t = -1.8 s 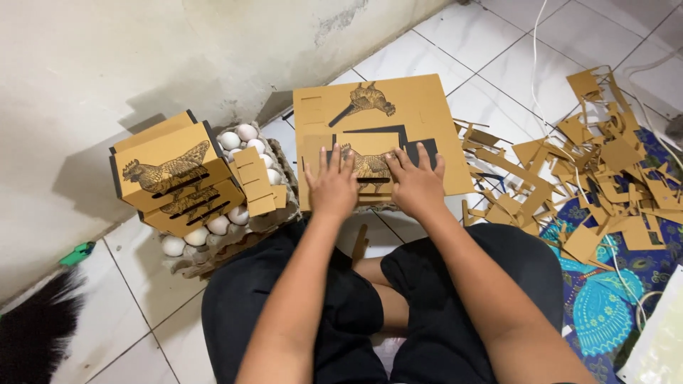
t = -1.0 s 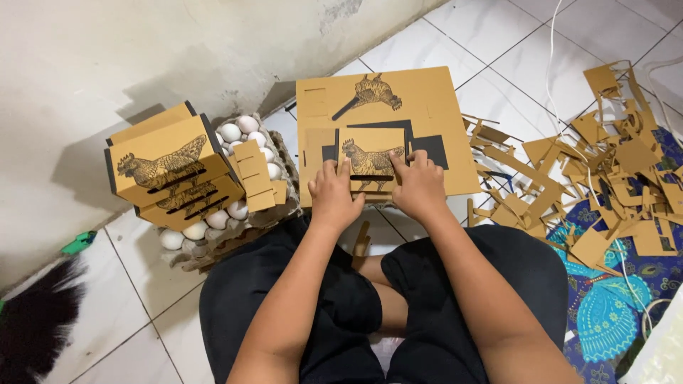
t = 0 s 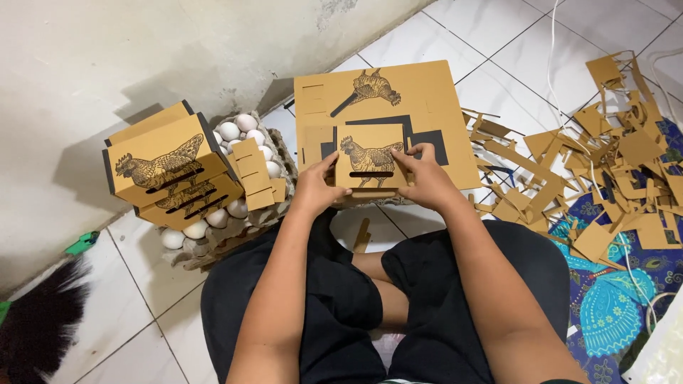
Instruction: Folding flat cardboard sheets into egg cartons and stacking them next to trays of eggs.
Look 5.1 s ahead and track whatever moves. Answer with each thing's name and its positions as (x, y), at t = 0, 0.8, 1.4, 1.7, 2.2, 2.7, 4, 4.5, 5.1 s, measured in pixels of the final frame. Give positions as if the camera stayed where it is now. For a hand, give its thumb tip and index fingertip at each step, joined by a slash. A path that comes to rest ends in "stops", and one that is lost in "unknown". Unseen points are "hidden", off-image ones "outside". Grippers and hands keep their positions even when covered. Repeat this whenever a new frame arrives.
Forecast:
left hand: (347, 191)/(336, 154) (345, 191)/(334, 152) (337, 183)/(334, 150) (337, 182)/(336, 151) (345, 182)/(341, 153) (333, 168)/(337, 138) (344, 159)/(342, 147) stops
right hand: (405, 189)/(395, 152) (406, 192)/(408, 147) (408, 188)/(406, 145) (410, 191)/(411, 149) (420, 179)/(418, 151) (425, 150)/(419, 132) (416, 152)/(418, 144) (415, 156)/(417, 143) (415, 160)/(422, 142)

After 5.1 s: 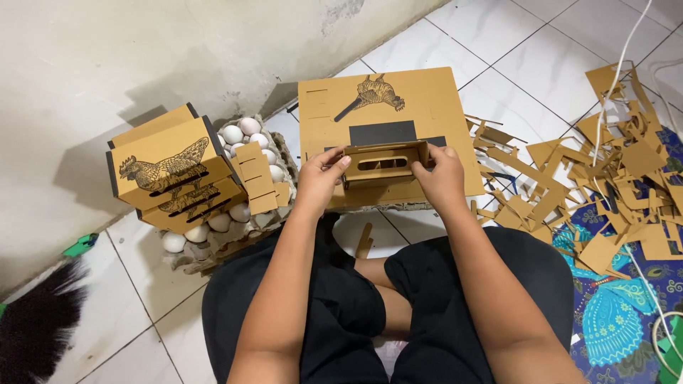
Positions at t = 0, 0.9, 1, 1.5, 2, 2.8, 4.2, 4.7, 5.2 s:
left hand: (347, 160)/(342, 149) (349, 186)/(349, 153) (355, 189)/(357, 152) (359, 188)/(361, 152) (355, 185)/(355, 151) (350, 180)/(346, 148) (350, 183)/(347, 149) (348, 178)/(347, 149) (348, 177)/(346, 152)
right hand: (417, 165)/(425, 147) (425, 154)/(425, 143) (423, 153)/(422, 142) (433, 156)/(429, 145) (422, 156)/(420, 143) (407, 184)/(412, 146) (410, 186)/(412, 145) (403, 182)/(408, 150) (405, 178)/(407, 148)

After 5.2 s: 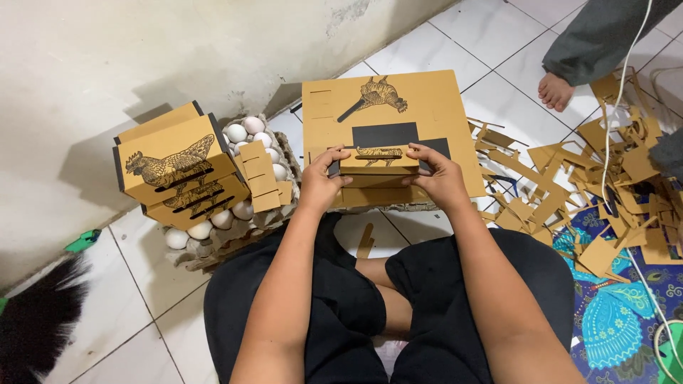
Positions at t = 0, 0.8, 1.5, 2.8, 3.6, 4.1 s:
chicken-print cardboard egg carton: (379, 165) (380, 165) (379, 165) (373, 159) (385, 176) (385, 182)
left hand: (349, 176)/(347, 152) (350, 159)/(350, 148) (349, 167)/(349, 150) (364, 168)/(340, 157) (357, 163)/(353, 148) (351, 153)/(344, 145)
right hand: (405, 179)/(408, 149) (418, 153)/(412, 152) (413, 162)/(420, 139) (437, 145)/(422, 146) (423, 158)/(417, 153) (432, 147)/(402, 151)

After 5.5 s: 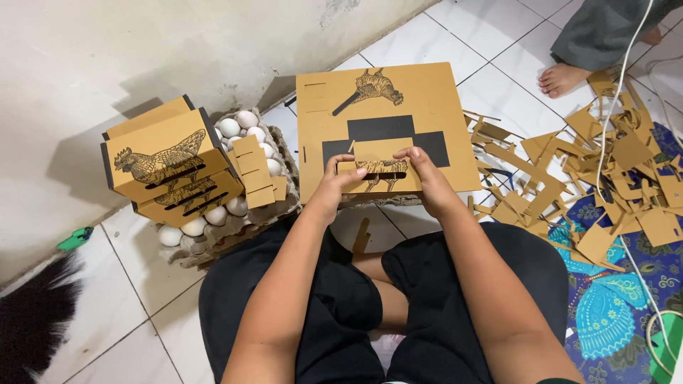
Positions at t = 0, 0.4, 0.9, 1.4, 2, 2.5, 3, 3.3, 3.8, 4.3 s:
chicken-print cardboard egg carton: (378, 174) (376, 170) (377, 164) (377, 169) (380, 174) (382, 166) (383, 183) (383, 185) (379, 185) (384, 191)
left hand: (367, 170)/(353, 158) (358, 162)/(342, 147) (347, 153)/(333, 147) (350, 150)/(350, 146) (351, 153)/(352, 151) (364, 166)/(342, 135) (358, 157)/(350, 151) (366, 163)/(356, 161) (350, 152)/(345, 155) (349, 155)/(354, 164)
right hand: (417, 149)/(401, 156) (414, 151)/(403, 143) (423, 148)/(411, 144) (406, 153)/(402, 145) (409, 159)/(404, 155) (418, 148)/(422, 130) (411, 153)/(401, 153) (414, 153)/(403, 157) (411, 157)/(402, 158) (423, 154)/(403, 166)

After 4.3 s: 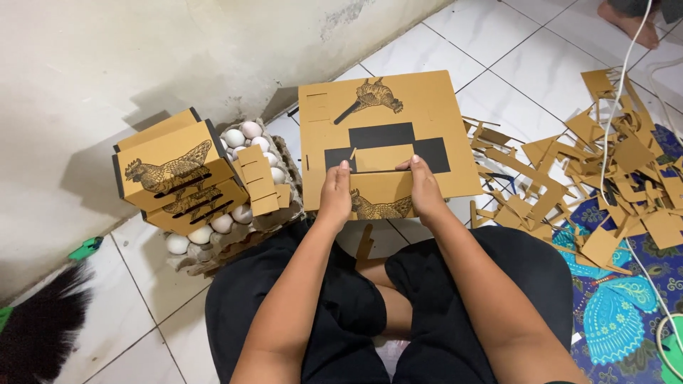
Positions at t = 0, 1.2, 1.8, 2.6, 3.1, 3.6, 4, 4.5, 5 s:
chicken-print cardboard egg carton: (381, 195) (369, 170) (370, 166) (299, 190) (213, 232) (188, 192) (194, 181) (164, 189) (164, 189)
chicken-print cardboard egg carton: (171, 165) (171, 165) (171, 165) (171, 165) (171, 165) (158, 137) (144, 144) stops
left hand: (345, 161)/(351, 170) (342, 151)/(324, 149) (344, 166)/(326, 155) (258, 203)/(247, 206) (160, 256)/(163, 257) (132, 210)/(141, 221) (146, 202)/(150, 214) (165, 220)/(141, 221) (345, 210)/(329, 185)
right hand: (418, 158)/(400, 170) (396, 160)/(407, 145) (403, 163)/(408, 154) (325, 186)/(333, 165) (234, 186)/(204, 123) (213, 147)/(183, 115) (225, 142)/(228, 128) (271, 183)/(267, 170) (379, 222)/(380, 198)

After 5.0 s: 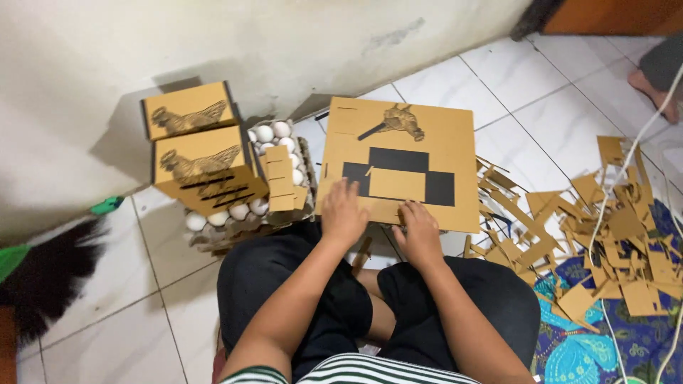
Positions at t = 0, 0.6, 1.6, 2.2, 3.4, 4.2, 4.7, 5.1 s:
flat die-cut cardboard sheets: (399, 162) (399, 162) (407, 160) (411, 162) (417, 157) (419, 158) (417, 161) (417, 164)
left hand: (365, 211)/(354, 183) (348, 202)/(331, 176) (341, 199)/(328, 182) (332, 197)/(320, 180) (312, 182)/(328, 184) (337, 134)/(336, 119) (337, 138)/(322, 124) (335, 135)/(340, 135)
right hand: (395, 228)/(401, 206) (457, 216)/(479, 207) (473, 212)/(481, 209) (391, 231)/(402, 200) (409, 206)/(404, 190) (417, 208)/(409, 193) (415, 214)/(406, 199) (417, 218)/(406, 202)

